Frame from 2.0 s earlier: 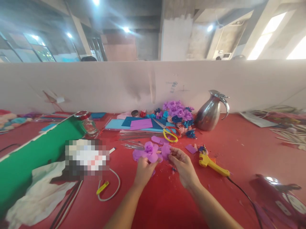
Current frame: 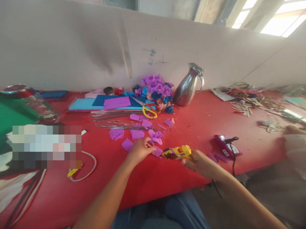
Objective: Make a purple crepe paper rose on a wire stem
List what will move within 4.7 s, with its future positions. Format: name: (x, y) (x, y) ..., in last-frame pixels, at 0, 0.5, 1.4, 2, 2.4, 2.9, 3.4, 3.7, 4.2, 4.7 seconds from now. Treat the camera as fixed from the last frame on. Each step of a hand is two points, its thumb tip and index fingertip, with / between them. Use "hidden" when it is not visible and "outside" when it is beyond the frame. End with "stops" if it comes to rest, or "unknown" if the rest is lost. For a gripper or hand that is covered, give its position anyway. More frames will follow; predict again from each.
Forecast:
purple crepe paper rose: (156, 137) (157, 139) (157, 139) (158, 139) (157, 139) (149, 138) (145, 132) (141, 126) (131, 124) (136, 127)
yellow hot glue gun: (181, 152) (177, 151) (180, 146) (179, 150) (186, 140) (187, 122) stops
purple crepe paper petal: (157, 152) (156, 151) (158, 152) (158, 152) (158, 152) (157, 144) (153, 140) (152, 121) (156, 126) (153, 125)
left hand: (155, 149)/(152, 147) (155, 152)/(151, 148) (154, 151)/(151, 149) (154, 152)/(152, 148) (155, 151)/(151, 148) (150, 142)/(148, 142) (149, 139)/(148, 133) (139, 130)/(142, 130) (136, 128)/(135, 134) (140, 132)/(139, 132)
right hand: (180, 161)/(186, 165) (176, 159)/(184, 163) (179, 153)/(188, 158) (177, 158)/(183, 162) (185, 146)/(185, 146) (170, 133)/(166, 127) unknown

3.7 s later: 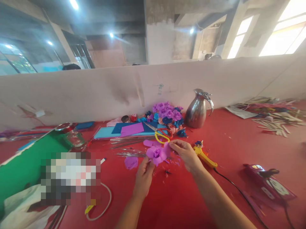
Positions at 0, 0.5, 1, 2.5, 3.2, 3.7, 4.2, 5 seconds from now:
purple crepe paper rose: (156, 154) (147, 153) (152, 155) (156, 161) (156, 159) (155, 156) (157, 151) (160, 154)
purple crepe paper petal: (167, 149) (172, 153) (169, 153) (166, 151) (164, 150) (163, 151) hidden hidden
left hand: (155, 159)/(157, 159) (152, 158)/(151, 164) (156, 161)/(155, 161) (159, 161)/(157, 155) (158, 162)/(154, 159) (158, 161)/(156, 160) (158, 160)/(158, 159) (158, 161)/(159, 158)
right hand: (169, 143)/(168, 147) (171, 148)/(170, 150) (171, 149)/(170, 145) (166, 151)/(168, 155) (165, 153)/(167, 156) (165, 155)/(167, 157) (162, 156)/(166, 154) (161, 159)/(162, 161)

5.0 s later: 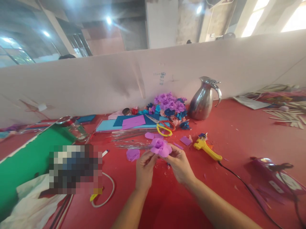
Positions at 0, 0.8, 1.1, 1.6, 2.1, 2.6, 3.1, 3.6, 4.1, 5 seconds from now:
purple crepe paper rose: (160, 148) (161, 152) (160, 152) (160, 148) (160, 146) (157, 155) (160, 160) (163, 162) (166, 166) (159, 159)
left hand: (158, 154)/(160, 151) (160, 158)/(162, 152) (160, 158)/(162, 151) (160, 157)/(162, 152) (156, 153)/(156, 151) (158, 160)/(160, 162) (162, 162)/(166, 163) (163, 162)/(168, 162) (165, 164)/(169, 168) (160, 161)/(162, 156)
right hand: (161, 153)/(163, 154) (159, 158)/(160, 158) (160, 157)/(159, 159) (159, 154)/(156, 154) (160, 152)/(157, 153) (159, 161)/(159, 165) (160, 164)/(162, 164) (166, 150)/(163, 151) (168, 151)/(167, 158) (172, 141)/(171, 150)

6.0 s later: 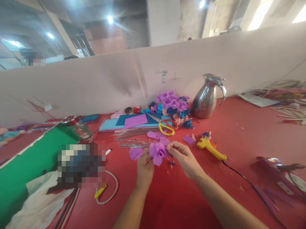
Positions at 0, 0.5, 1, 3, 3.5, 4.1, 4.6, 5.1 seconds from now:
purple crepe paper rose: (158, 151) (157, 149) (139, 143) (141, 146) (131, 145) (165, 150) (163, 153) (171, 154)
yellow hot glue gun: (210, 147) (210, 147) (210, 147) (210, 147) (210, 147) (210, 147) (207, 142) (214, 178)
purple crepe paper petal: (154, 154) (154, 154) (154, 154) (164, 144) (179, 162) (183, 157) (180, 173) (182, 177)
small stack of purple petals: (154, 154) (154, 154) (154, 154) (154, 147) (148, 155) stops
left hand: (158, 154)/(161, 152) (158, 153)/(159, 150) (144, 147)/(145, 145) (149, 150)/(148, 148) (145, 148)/(145, 144) (178, 159)/(175, 163) (176, 170)/(174, 170) (177, 172)/(177, 169)
right hand: (168, 147)/(169, 154) (167, 146)/(169, 155) (166, 154)/(162, 153) (173, 145)/(172, 140) (188, 163)/(182, 162) (189, 168)/(180, 159) (213, 149)/(212, 144) (215, 190)/(218, 195)

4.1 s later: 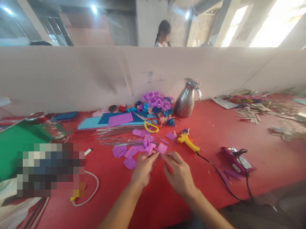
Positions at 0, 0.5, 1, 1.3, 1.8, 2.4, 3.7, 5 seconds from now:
purple crepe paper rose: (149, 146) (147, 149) (154, 150) (156, 150) (157, 151) (157, 151) (157, 151) (143, 140)
yellow hot glue gun: (187, 141) (186, 138) (189, 166) (184, 168) (182, 166) (183, 162) (184, 167) (189, 136)
purple crepe paper petal: (163, 148) (160, 162) (163, 167) (162, 167) (162, 167) (163, 167) (163, 168) (157, 140)
left hand: (160, 153)/(158, 157) (158, 163)/(157, 164) (159, 166)/(160, 163) (159, 166)/(160, 163) (159, 168)/(159, 165) (163, 167)/(161, 165) (160, 168)/(160, 163) (146, 148)/(148, 148)
right hand: (169, 160)/(162, 153) (190, 144)/(191, 139) (189, 176)/(192, 181) (184, 176)/(194, 183) (183, 174)/(197, 180) (183, 169)/(196, 177) (181, 175)/(189, 180) (159, 138)/(157, 141)

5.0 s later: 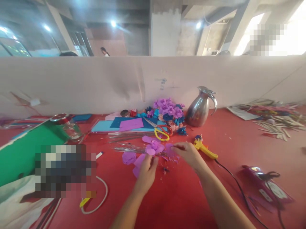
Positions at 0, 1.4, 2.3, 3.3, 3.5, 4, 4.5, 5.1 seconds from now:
left hand: (157, 157)/(159, 157) (162, 155)/(163, 148) (161, 156)/(161, 153) (160, 159)/(164, 160) (161, 159)/(165, 159) (161, 160)/(165, 159) (160, 158)/(162, 154) (160, 158)/(160, 154)
right hand: (172, 148)/(169, 151) (166, 148)/(161, 147) (164, 153)/(161, 148) (161, 154)/(159, 156) (160, 156)/(157, 158) (159, 157)/(156, 159) (159, 157)/(156, 155) (165, 152)/(164, 157)

